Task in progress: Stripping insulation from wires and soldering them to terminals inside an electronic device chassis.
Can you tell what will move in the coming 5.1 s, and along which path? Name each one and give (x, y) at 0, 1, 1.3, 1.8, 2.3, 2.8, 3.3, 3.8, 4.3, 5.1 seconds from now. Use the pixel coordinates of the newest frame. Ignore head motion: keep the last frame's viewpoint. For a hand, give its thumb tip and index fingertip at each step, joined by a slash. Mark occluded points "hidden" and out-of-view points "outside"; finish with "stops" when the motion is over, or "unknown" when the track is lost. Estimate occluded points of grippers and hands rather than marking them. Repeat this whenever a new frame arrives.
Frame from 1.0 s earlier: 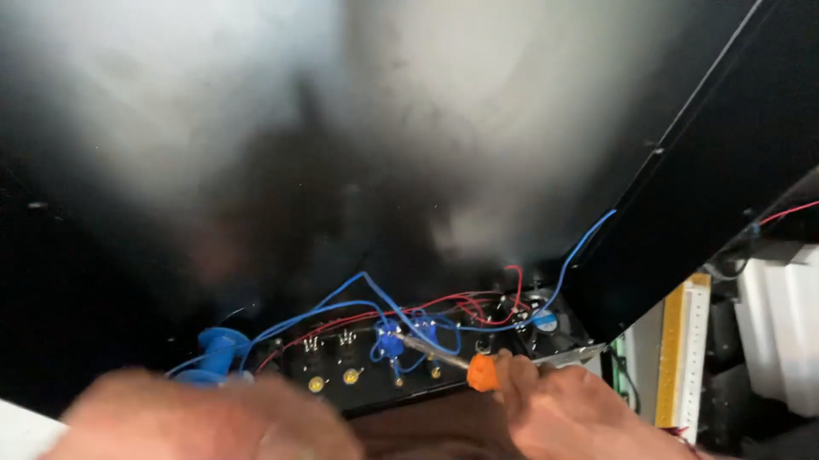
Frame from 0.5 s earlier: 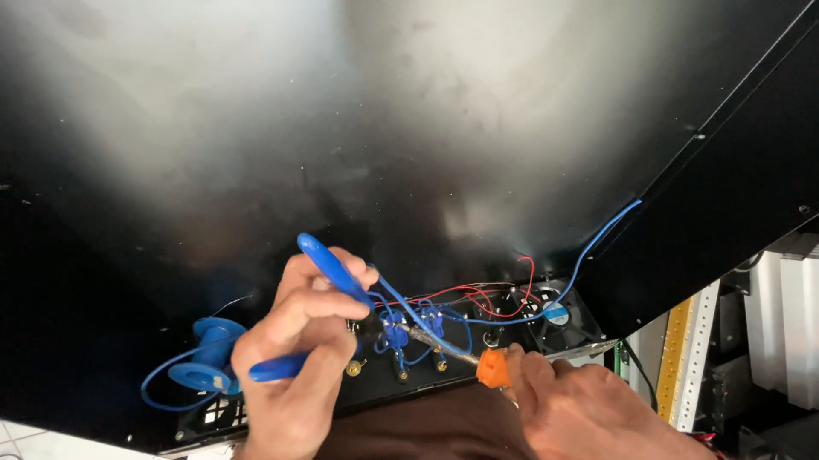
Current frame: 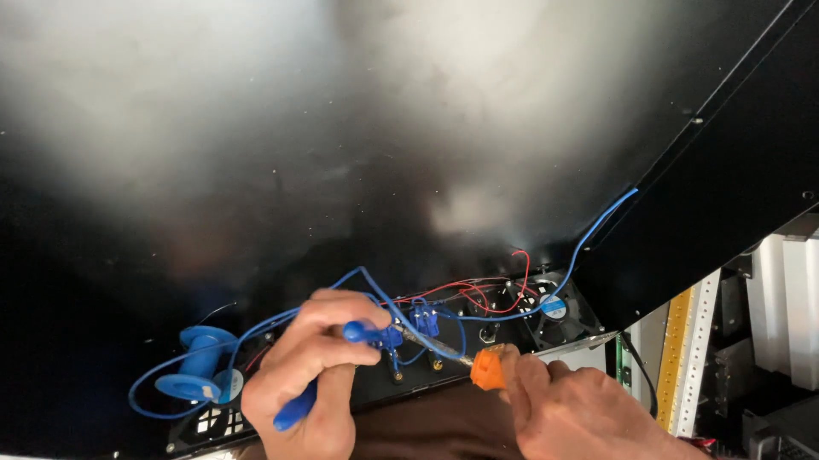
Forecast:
blue-handled pliers: (339, 362) (366, 308) (372, 305) (369, 304) (371, 307) (369, 305) (372, 307) (367, 302) stops
left hand: (359, 327)/(378, 356) (380, 289)/(397, 317) (382, 283)/(384, 325) (372, 291)/(378, 325) (383, 288)/(384, 330) (371, 295)/(380, 326) (377, 293)/(379, 329) (364, 303)/(370, 325) stops
right hand: (537, 393)/(509, 347) (510, 402)/(524, 388) (518, 402)/(518, 373) (519, 399)/(516, 371) (519, 398)/(512, 360) (527, 403)/(512, 364) (528, 404)/(512, 369) (517, 406)/(511, 370) (526, 412)/(514, 383) (546, 414)/(520, 378)

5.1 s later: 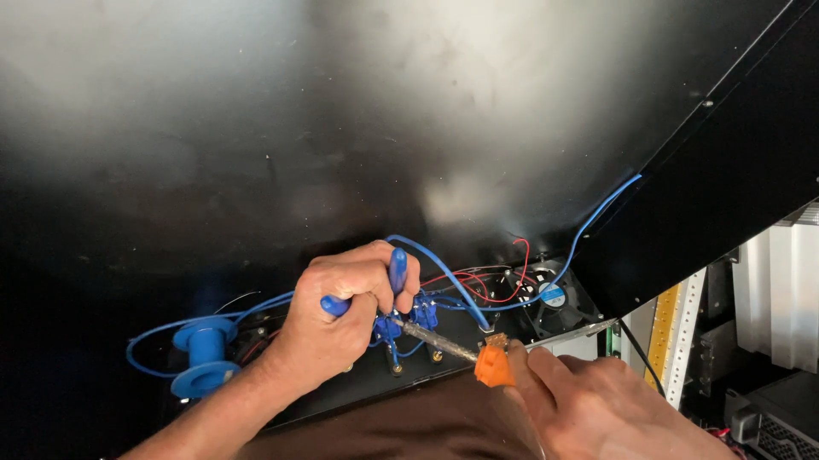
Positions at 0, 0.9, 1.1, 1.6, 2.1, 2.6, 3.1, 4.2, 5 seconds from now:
orange-handled soldering iron: (491, 365) (482, 378) (482, 379) (483, 381) (481, 384) (480, 385) (479, 386) (478, 392) (477, 394)
left hand: (366, 299)/(372, 319) (371, 295)/(380, 315) (374, 289)/(384, 314) (382, 275)/(384, 308) (385, 269)/(383, 308) (387, 271)/(386, 309) (389, 271)/(385, 309) (391, 267)/(378, 310) (393, 269)/(385, 310)
right hand: (549, 405)/(522, 369) (517, 397)/(508, 362) (510, 395)/(510, 363) (512, 400)/(507, 364) (515, 400)/(510, 363) (517, 389)/(513, 363) (503, 384)/(529, 393) (492, 382)/(521, 388) (501, 406)/(504, 371)

